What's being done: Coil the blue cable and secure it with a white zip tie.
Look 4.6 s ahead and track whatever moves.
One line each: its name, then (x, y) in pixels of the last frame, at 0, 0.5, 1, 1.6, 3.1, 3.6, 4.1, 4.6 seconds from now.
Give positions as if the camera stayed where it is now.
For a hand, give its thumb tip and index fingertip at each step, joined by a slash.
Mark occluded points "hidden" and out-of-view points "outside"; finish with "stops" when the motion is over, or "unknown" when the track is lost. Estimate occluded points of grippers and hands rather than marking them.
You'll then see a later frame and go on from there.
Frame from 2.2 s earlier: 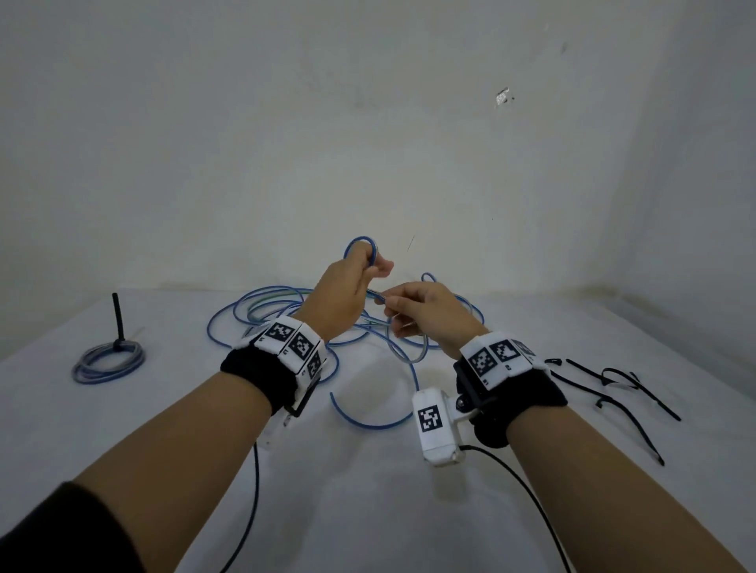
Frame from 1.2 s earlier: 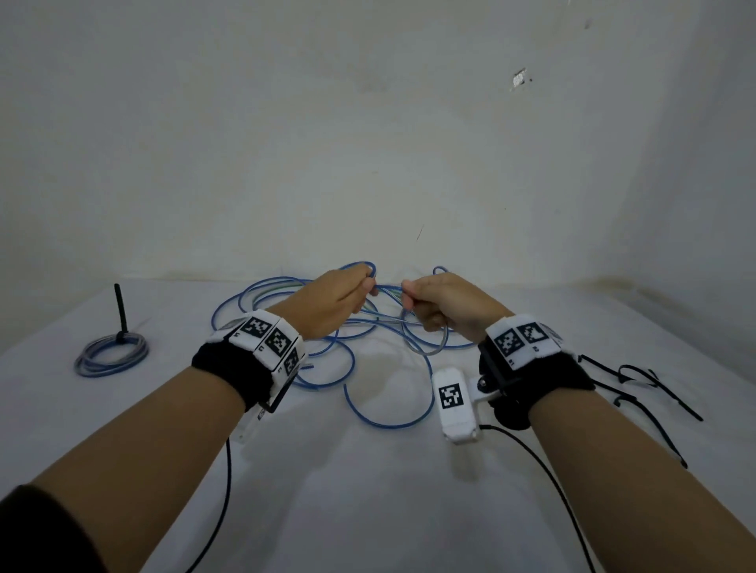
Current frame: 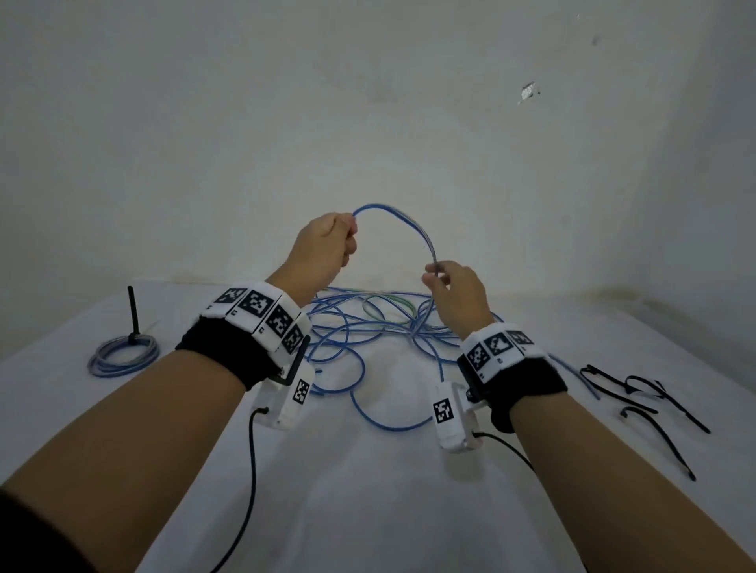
blue cable: (396, 213) (389, 222) (385, 236) (382, 281) (368, 277) (360, 279) (386, 312) (373, 269)
left hand: (345, 216)/(353, 234) (352, 290)/(356, 311) (360, 272)/(362, 291) (363, 247)/(367, 272) (320, 225)/(333, 238) (375, 291)/(370, 303) (384, 309)/(369, 340) (339, 273)/(336, 303)
right hand: (424, 273)/(426, 269) (428, 224)/(433, 216) (442, 266)/(428, 271) (382, 279)/(384, 276) (390, 325)/(384, 325) (385, 301)/(384, 314) (394, 310)/(390, 318) (417, 270)/(405, 277)

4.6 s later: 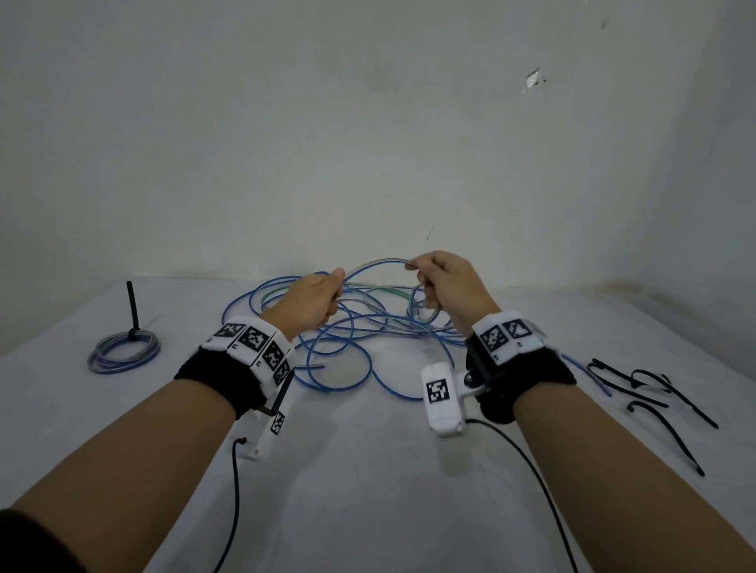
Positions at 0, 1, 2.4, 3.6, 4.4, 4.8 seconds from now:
blue cable: (376, 262) (365, 290) (367, 171) (351, 280) (329, 281) (343, 296)
left hand: (341, 267)/(338, 298) (330, 276)/(318, 313) (311, 235)/(315, 271) (335, 249)/(333, 281) (314, 212)/(320, 226) (357, 295)/(346, 315)
right hand: (420, 263)/(408, 271) (397, 295)/(403, 315) (447, 175)/(450, 169) (378, 265)/(379, 286) (372, 342)/(369, 330) (385, 318)/(371, 318)

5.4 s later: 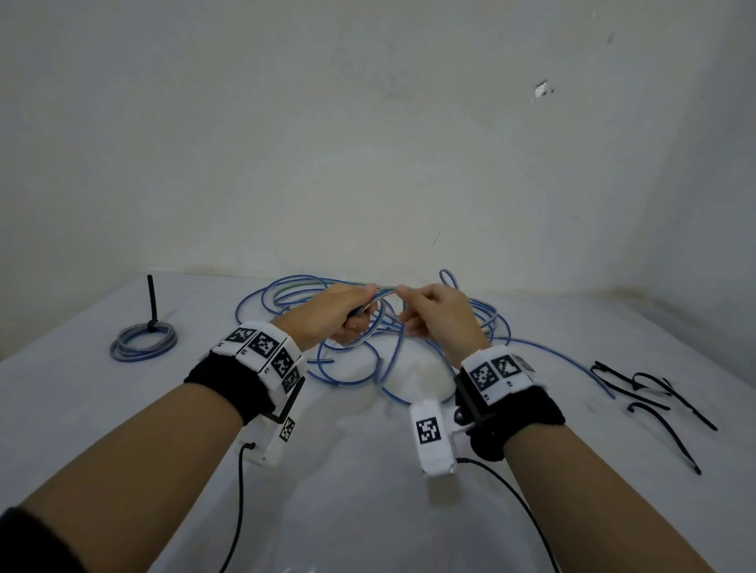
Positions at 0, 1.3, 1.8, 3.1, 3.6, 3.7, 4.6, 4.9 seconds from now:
blue cable: (380, 307) (353, 286) (359, 287) (392, 317) (407, 307) stops
left hand: (374, 282)/(368, 311) (314, 223)/(331, 245) (350, 242)/(360, 272) (387, 266)/(392, 298) (401, 277)/(400, 292) (398, 273)/(401, 290) (395, 268)/(408, 284) (394, 269)/(406, 285)
right hand: (399, 287)/(404, 299) (375, 344)/(369, 339) (369, 320)/(372, 323) (408, 285)/(395, 286) (426, 281)/(414, 286) (424, 280)/(408, 289) (420, 280)/(413, 260) (426, 283)/(417, 264)

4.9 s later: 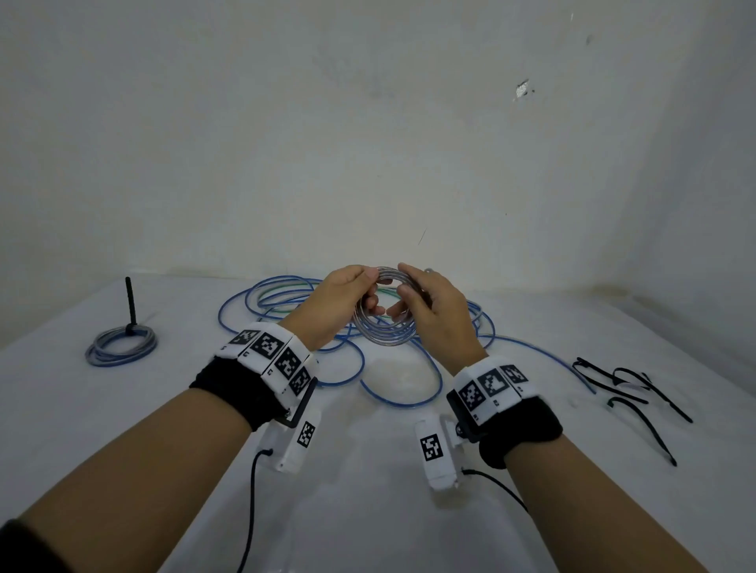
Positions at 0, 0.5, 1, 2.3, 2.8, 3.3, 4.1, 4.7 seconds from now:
blue cable: (386, 307) (434, 309) (585, 342) (563, 338) (483, 312) (412, 325) (373, 327) (371, 330)
white zip tie: hidden hidden hidden (615, 390) (571, 278) (452, 272) (392, 300) (380, 300)
left hand: (376, 268)/(387, 284) (424, 271)/(434, 289) (575, 298)/(591, 325) (551, 301)/(562, 320) (467, 275)/(479, 296) (403, 279)/(410, 303) (369, 282)/(381, 293) (372, 281)/(380, 292)
right hand: (407, 282)/(399, 264) (454, 279)/(439, 272) (607, 310)/(590, 304) (602, 371)/(611, 375) (558, 297)/(548, 299) (442, 283)/(433, 289) (404, 275)/(400, 279) (386, 293)/(387, 302)

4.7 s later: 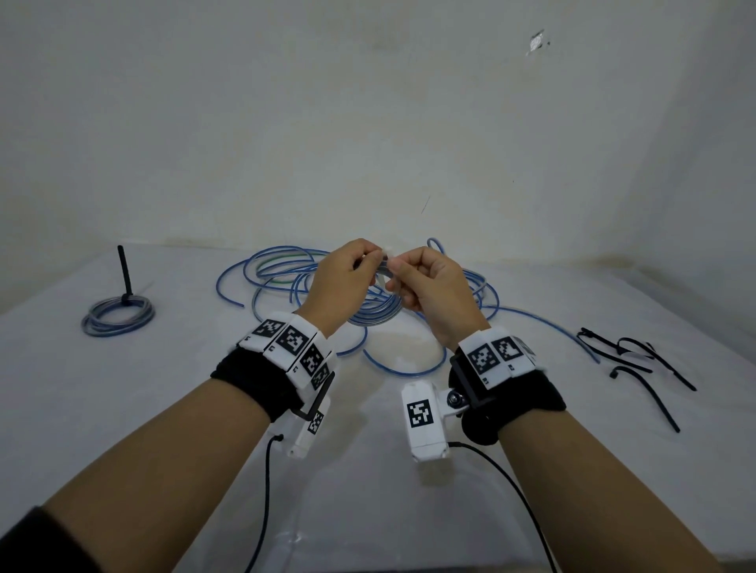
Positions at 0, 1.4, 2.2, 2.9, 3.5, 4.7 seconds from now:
blue cable: (376, 298) (388, 308) (392, 325) (399, 318) (401, 322) (328, 286)
white zip tie: (385, 267) (412, 276) (407, 283) (411, 276) (419, 282) (347, 235)
left hand: (377, 248)/(385, 259) (398, 271)/(400, 285) (399, 273)/(405, 283) (408, 270)/(409, 280) (416, 287)/(416, 286) (310, 263)/(315, 251)
right hand: (391, 259)/(393, 269) (420, 252)/(422, 255) (422, 256)/(419, 262) (419, 257)/(416, 269) (424, 269)/(420, 275) (343, 256)/(348, 260)

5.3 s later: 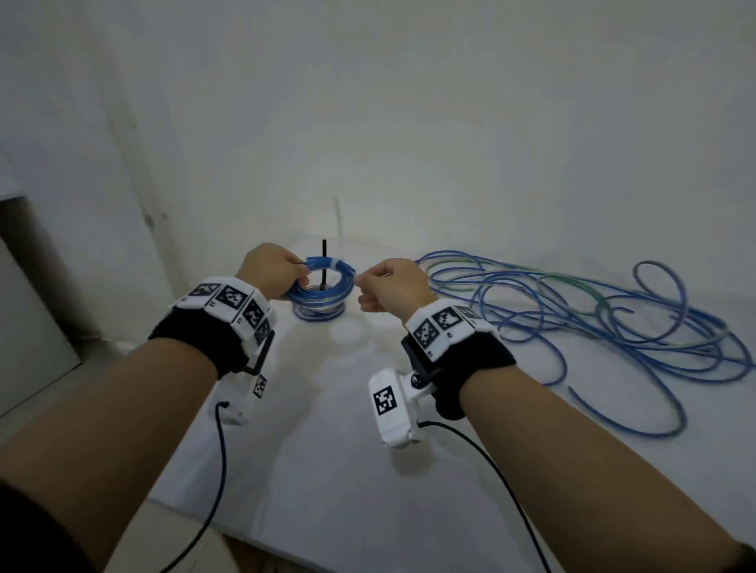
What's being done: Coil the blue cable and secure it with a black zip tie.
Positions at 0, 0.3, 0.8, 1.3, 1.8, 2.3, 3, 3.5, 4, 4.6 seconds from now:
blue cable: (321, 280) (266, 309) (269, 323) stops
white zip tie: (335, 258) (278, 297) (276, 307) stops
blue cable: (656, 380) (656, 380) (656, 380) (656, 380) (743, 397) outside outside outside outside outside
left hand: (304, 273)/(307, 285) (249, 303)/(235, 308) (275, 291)/(262, 295) (507, 319)/(487, 326) (611, 346)/(590, 348) (671, 345)/(672, 369) (711, 203)/(746, 218) (737, 190)/outside (668, 242)/(691, 245) (634, 296)/(619, 325)
right hand: (354, 281)/(361, 286) (348, 302)/(357, 314) (393, 309)/(403, 317) (586, 355)/(608, 356) (668, 402)/(705, 401) (712, 308)/(697, 302) (718, 283)/(710, 285) (686, 280)/(698, 272) (620, 353)/(605, 328) (637, 333)/(652, 331)

